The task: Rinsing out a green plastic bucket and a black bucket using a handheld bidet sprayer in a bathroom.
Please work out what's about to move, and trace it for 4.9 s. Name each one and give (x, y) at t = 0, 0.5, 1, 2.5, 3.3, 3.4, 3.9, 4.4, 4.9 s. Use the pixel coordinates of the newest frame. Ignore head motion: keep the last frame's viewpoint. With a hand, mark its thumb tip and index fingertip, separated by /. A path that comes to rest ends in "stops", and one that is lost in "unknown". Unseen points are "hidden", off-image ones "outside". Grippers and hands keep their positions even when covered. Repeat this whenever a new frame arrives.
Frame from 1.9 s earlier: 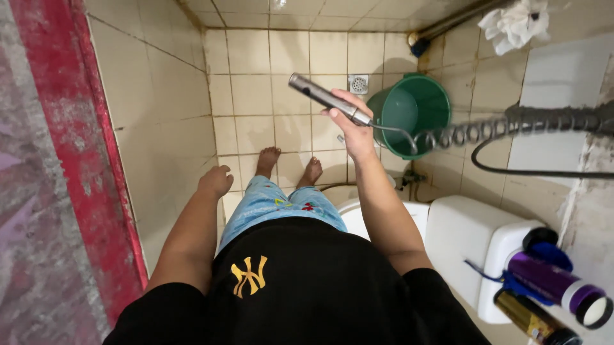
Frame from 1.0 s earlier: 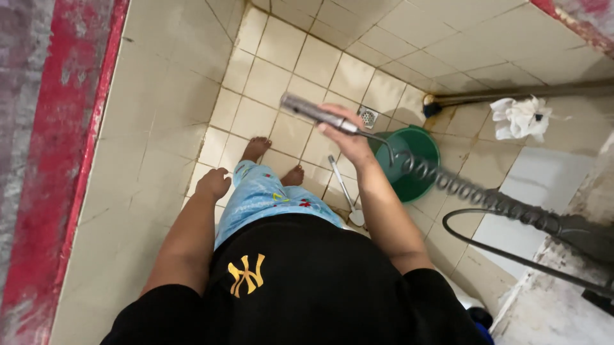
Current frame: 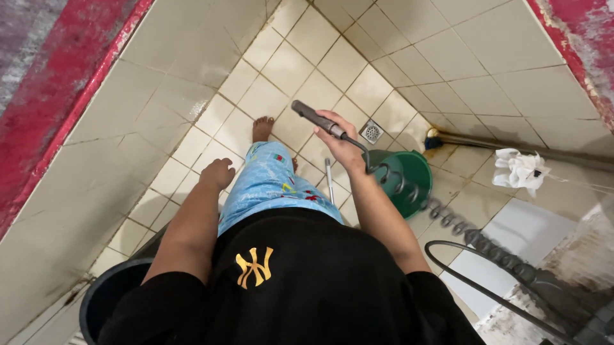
metal bidet sprayer with coiled hose: (319, 120) (310, 135) (304, 138) (377, 96) (436, 143) (425, 150) (422, 178) (405, 183) (414, 180)
left hand: (234, 169)/(231, 162) (233, 170)/(231, 163) (233, 171)/(230, 165) (229, 153)/(226, 146) (272, 128)/(275, 122) (266, 125)/(266, 118) (256, 116)/(256, 107) (253, 108)/(254, 100) (260, 106)/(261, 99)
right hand: (314, 128)/(318, 113) (306, 143)/(307, 128) (301, 147)/(299, 133) (369, 101)/(381, 88) (425, 146)/(443, 142) (417, 149)/(433, 146) (413, 177)/(428, 178) (399, 181)/(412, 182) (408, 178)/(419, 181)

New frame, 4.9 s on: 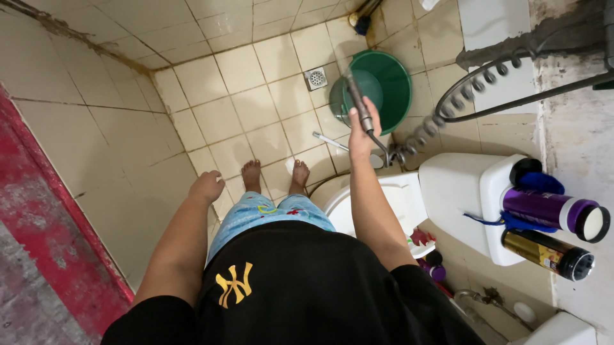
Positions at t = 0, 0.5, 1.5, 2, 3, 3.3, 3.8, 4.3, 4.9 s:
metal bidet sprayer with coiled hose: (360, 103) (353, 89) (387, 118) (373, 169) (436, 188) (410, 184) (345, 176) (322, 164) (287, 192)
left hand: (224, 180)/(220, 175) (221, 181)/(217, 175) (219, 176)/(215, 170) (218, 167)/(215, 159) (259, 148)/(256, 140) (247, 139)/(243, 131) (256, 93)/(256, 88) (334, 163)/(345, 165) (286, 183)/(283, 180)
right hand: (353, 109)/(364, 98) (346, 99)/(360, 85) (380, 119)/(391, 110) (366, 167)/(374, 162) (432, 181)/(444, 182) (402, 181)/(414, 180) (341, 167)/(350, 169) (310, 161)/(319, 158) (286, 190)/(300, 192)

